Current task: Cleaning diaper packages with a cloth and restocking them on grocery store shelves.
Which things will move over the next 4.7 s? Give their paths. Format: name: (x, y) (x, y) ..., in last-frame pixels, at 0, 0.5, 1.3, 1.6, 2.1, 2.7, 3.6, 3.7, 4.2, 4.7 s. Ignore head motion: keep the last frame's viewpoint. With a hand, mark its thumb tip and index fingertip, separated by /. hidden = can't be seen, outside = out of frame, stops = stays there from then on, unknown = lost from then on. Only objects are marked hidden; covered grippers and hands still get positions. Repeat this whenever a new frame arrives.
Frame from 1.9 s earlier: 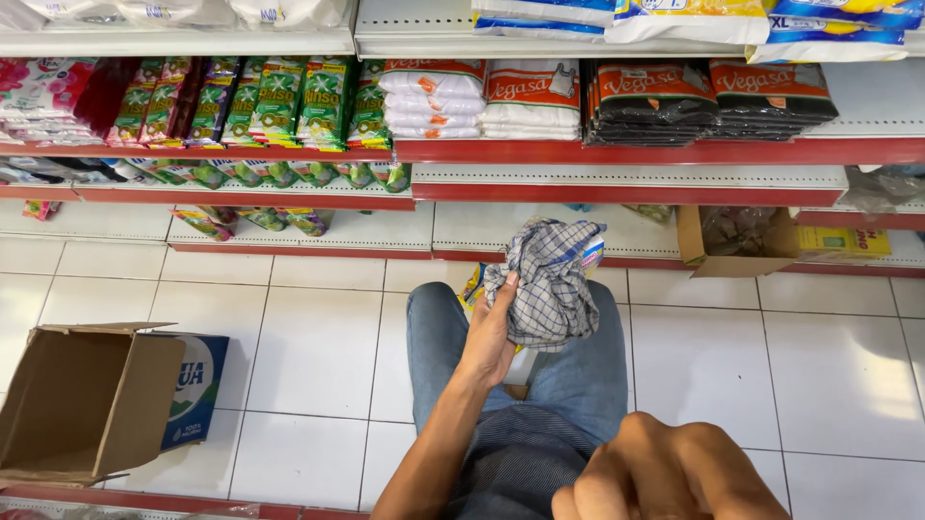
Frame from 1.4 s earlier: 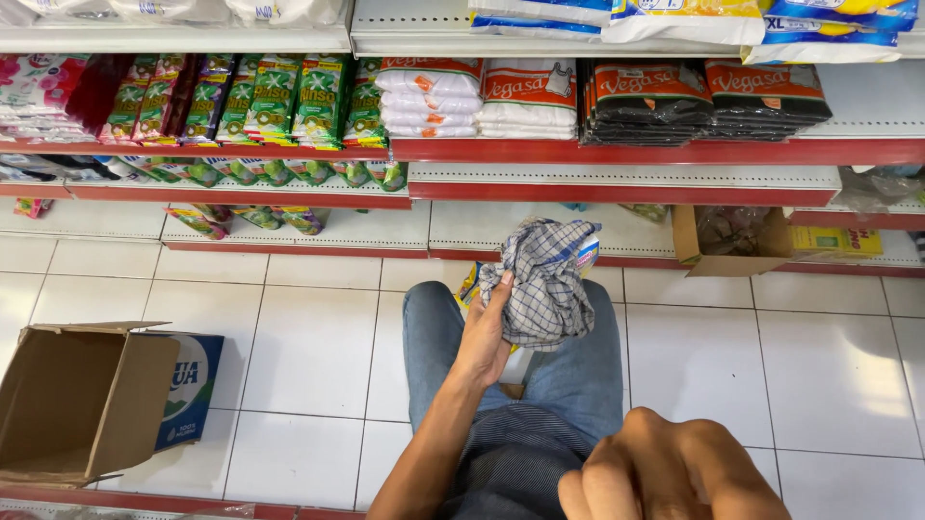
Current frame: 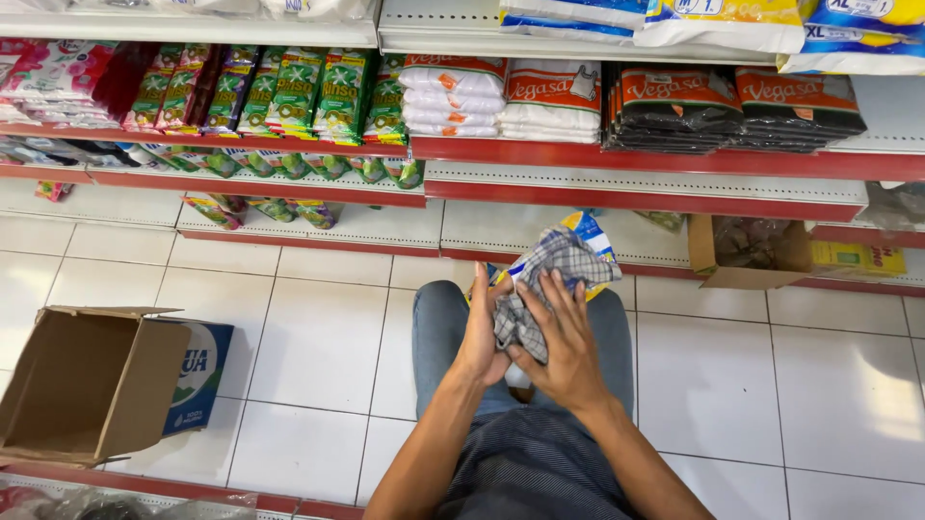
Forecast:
gray checkered cloth: (549, 289) (577, 304) (600, 268) (534, 293) (531, 282) (593, 335) (521, 302) (529, 280) (533, 276) (525, 327)
yellow MamyPoko diaper pack: (567, 260) (524, 305) (537, 331) (533, 308) (527, 317) (524, 308) (579, 281) (567, 279) (538, 320) (537, 263)
left hand: (472, 270)/(534, 270) (440, 260)/(519, 262) (508, 306)/(527, 290) (470, 273)/(523, 274) (470, 272)/(524, 265) (477, 278)/(505, 269) (523, 295)/(540, 280) (511, 301)/(533, 287) (491, 290)/(539, 285) (447, 259)/(524, 253)
right hand: (506, 345)/(524, 288) (592, 303)/(590, 269) (600, 270)/(623, 246) (496, 335)/(502, 284) (492, 310)/(510, 253) (584, 323)/(591, 289) (504, 369)/(507, 297) (514, 326)/(519, 267) (528, 298)/(540, 255) (506, 389)/(519, 336)

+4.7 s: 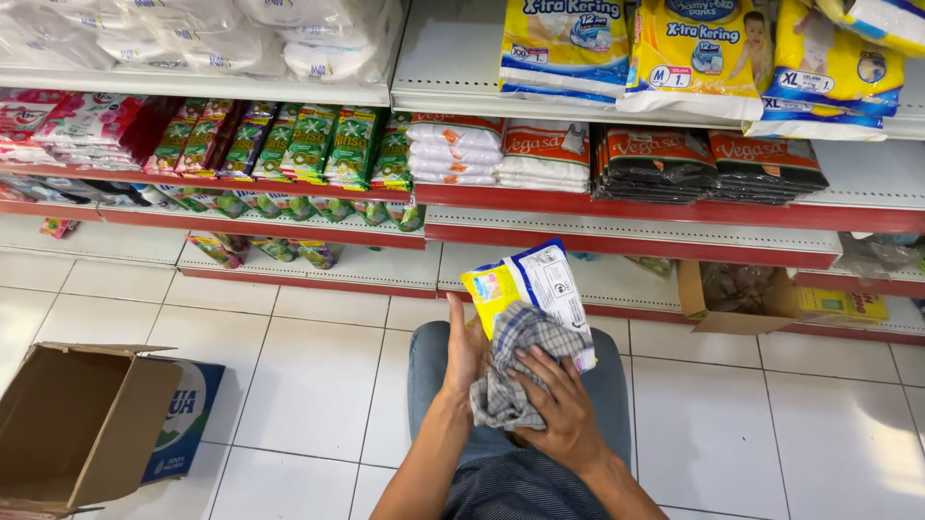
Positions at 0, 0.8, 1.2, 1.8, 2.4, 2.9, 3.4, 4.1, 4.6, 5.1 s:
gray checkered cloth: (520, 364) (585, 342) (605, 300) (551, 318) (580, 334) (615, 301) (527, 327) (518, 343) (495, 346) (506, 281)
yellow MamyPoko diaper pack: (532, 303) (519, 305) (538, 314) (501, 297) (503, 305) (552, 354) (530, 344) (523, 327) (529, 325) (539, 299)
left hand: (447, 297)/(519, 293) (470, 290)/(506, 279) (536, 347)/(566, 349) (500, 322)/(543, 316) (465, 295)/(529, 293) (523, 333)/(551, 333) (494, 316)/(528, 318) (478, 305)/(522, 304) (462, 304)/(510, 302) (469, 273)/(519, 267)
right hand: (501, 426)/(514, 374) (580, 348)/(601, 309) (593, 314)/(634, 284) (528, 360)/(557, 315) (571, 343)/(589, 321) (603, 308)/(625, 289) (502, 381)/(513, 329) (525, 395)/(526, 343) (497, 405)/(497, 349) (496, 328)/(510, 279)

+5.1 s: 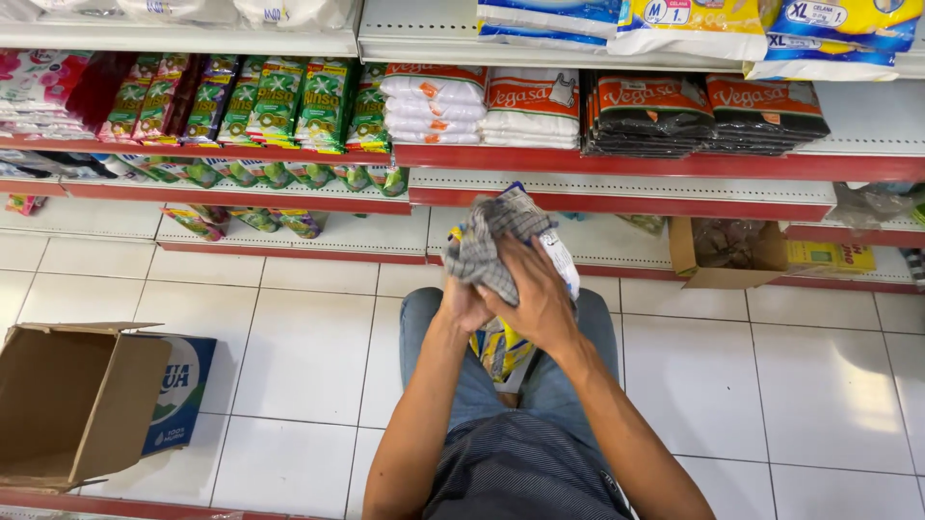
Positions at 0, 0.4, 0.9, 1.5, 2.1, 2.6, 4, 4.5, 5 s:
gray checkered cloth: (491, 243) (549, 273) (592, 251) (490, 312) (471, 284) (496, 293) (570, 301) (474, 334) (465, 322)
yellow MamyPoko diaper pack: (528, 260) (496, 276) (530, 270) (500, 270) (514, 270) (533, 310) (518, 329) (503, 293) (535, 308)
left hand: (454, 236)/(506, 228) (448, 245)/(497, 238) (522, 293)/(536, 283) (469, 279)/(499, 265) (477, 290)/(508, 285) (494, 312)/(522, 307) (495, 332)/(510, 324) (469, 305)/(513, 297) (475, 323)/(504, 306)
right hand: (482, 291)/(496, 240) (537, 301)/(566, 259) (578, 253)/(601, 229) (484, 374)/(497, 319) (467, 325)/(478, 279) (489, 326)/(506, 285) (563, 307)/(577, 277) (477, 389)/(490, 337) (469, 365)/(481, 314)

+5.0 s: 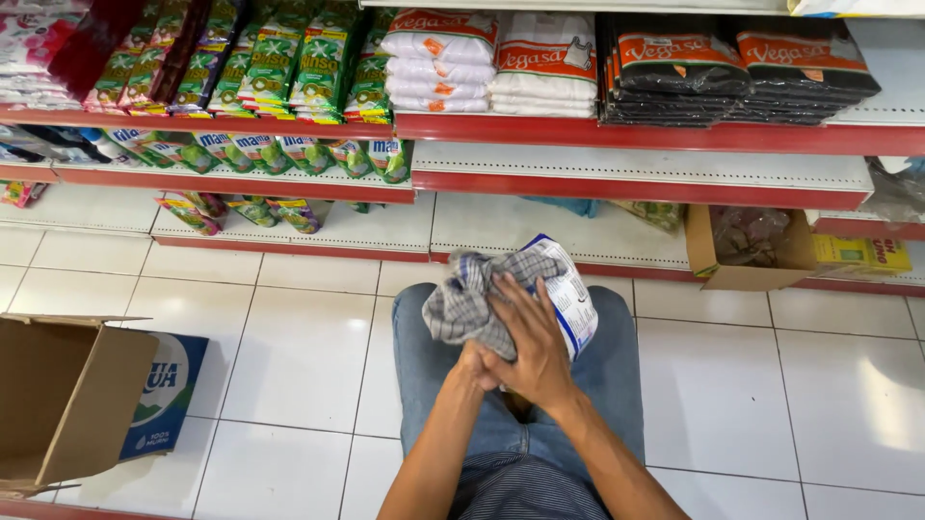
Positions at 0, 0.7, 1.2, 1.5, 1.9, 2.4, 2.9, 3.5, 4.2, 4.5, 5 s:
gray checkered cloth: (477, 300) (486, 296) (597, 299) (598, 269) (465, 324) (482, 309) (521, 294) (596, 284) (511, 278) (513, 298) (528, 275)
yellow MamyPoko diaper pack: (549, 296) (552, 296) (512, 309) (523, 306) (527, 288) (542, 286) (486, 302) (523, 312) (503, 344) (478, 301) (498, 322)
left hand: (485, 310)/(516, 294) (482, 304)/(518, 296) (451, 268)/(508, 265) (505, 308)/(535, 304) (474, 305)/(505, 292) (490, 317)/(525, 309) (454, 289)/(506, 280) (504, 327)/(514, 315) (488, 313)/(531, 306) (450, 292)/(503, 280) (464, 296)/(516, 286)
right hand: (480, 347)/(494, 293) (492, 337)/(501, 287) (573, 322)/(590, 301) (576, 289)/(601, 266) (483, 376)/(491, 315) (487, 358)/(506, 297) (537, 332)/(565, 288) (591, 294)/(606, 263) (510, 328)/(528, 273) (512, 356)/(536, 302) (532, 309)/(554, 263)

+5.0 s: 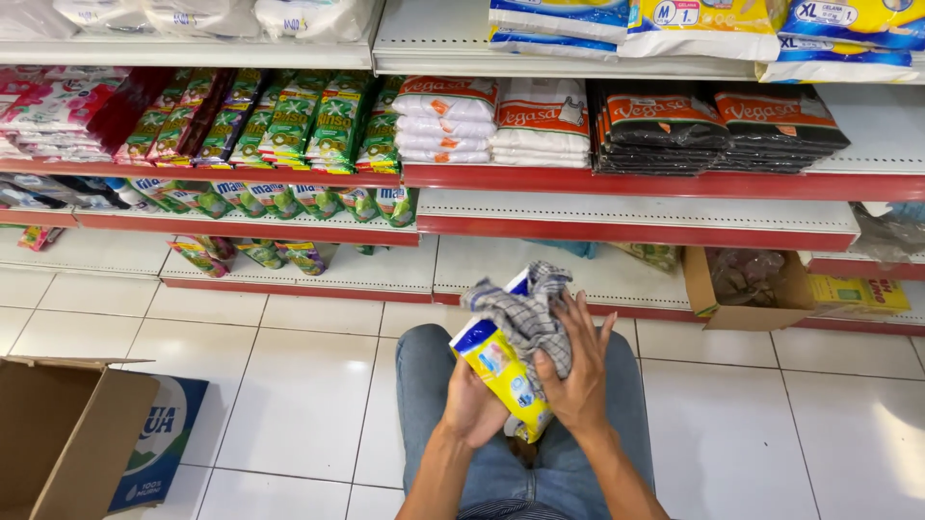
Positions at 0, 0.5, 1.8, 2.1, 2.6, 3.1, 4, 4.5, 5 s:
gray checkered cloth: (530, 318) (597, 302) (513, 337) (529, 301) (582, 351) (603, 344) (489, 371) (484, 381) (510, 337)
yellow MamyPoko diaper pack: (503, 364) (532, 343) (552, 302) (528, 354) (514, 318) (533, 374) (486, 308) (511, 320) (513, 395)
left hand: (470, 339)/(520, 328) (485, 292)/(529, 289) (499, 330)/(540, 323) (487, 321)/(535, 304) (446, 310)/(508, 295) (462, 335)/(537, 341) (435, 325)/(489, 316) (445, 320)/(499, 309) (473, 344)/(512, 352)
right hand: (535, 350)/(554, 305) (599, 325)/(626, 291) (508, 400)/(527, 344) (538, 331)/(558, 289) (576, 368)/(597, 334) (612, 353)/(610, 321) (511, 421)/(518, 357) (482, 425)/(496, 366) (512, 373)/(530, 319)

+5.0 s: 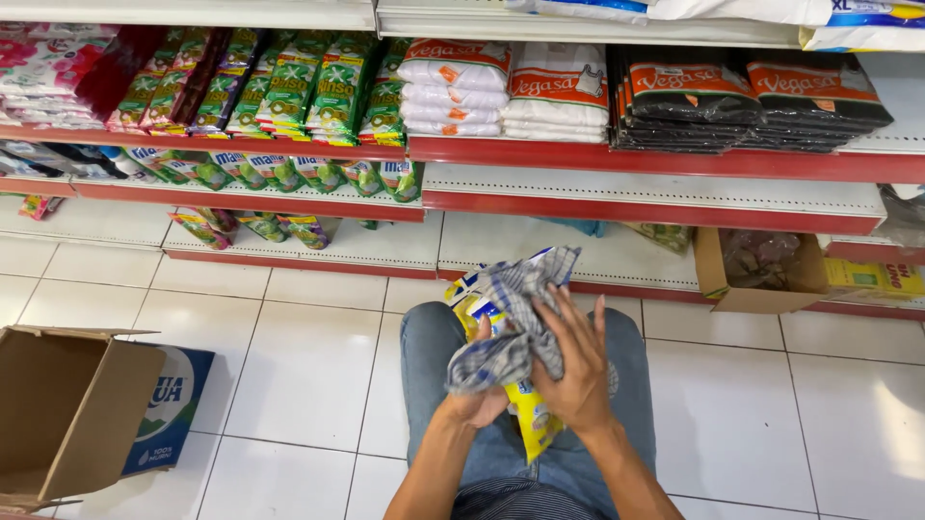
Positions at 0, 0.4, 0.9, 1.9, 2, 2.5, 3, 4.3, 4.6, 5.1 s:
gray checkered cloth: (516, 318) (521, 333) (556, 343) (512, 337) (494, 357) (561, 326) (640, 362) (620, 416) stops
yellow MamyPoko diaper pack: (517, 376) (502, 304) (512, 354) (533, 309) (512, 312) (540, 368) (502, 352) (608, 295) (655, 341) (536, 344)
yellow MamyPoko diaper pack: (465, 293) (465, 293) (465, 293) (465, 293) (465, 293) (465, 293) (465, 293) (465, 293) (487, 364) (435, 397)
left hand: (477, 323)/(518, 332) (451, 298)/(501, 286) (438, 296)/(497, 278) (458, 319)/(497, 306) (441, 313)/(483, 303) (526, 358)/(529, 337) (465, 331)/(487, 330) (483, 320)/(528, 332) (488, 313)/(511, 315) (465, 282)/(510, 278)
right hand: (517, 354)/(538, 300) (521, 387)/(552, 332) (567, 369)/(589, 322) (498, 388)/(500, 335) (507, 412)/(493, 362) (576, 328)/(582, 305) (638, 373)/(647, 336) (648, 300)/(646, 277) (711, 349)/(707, 298) (548, 279)/(544, 259)

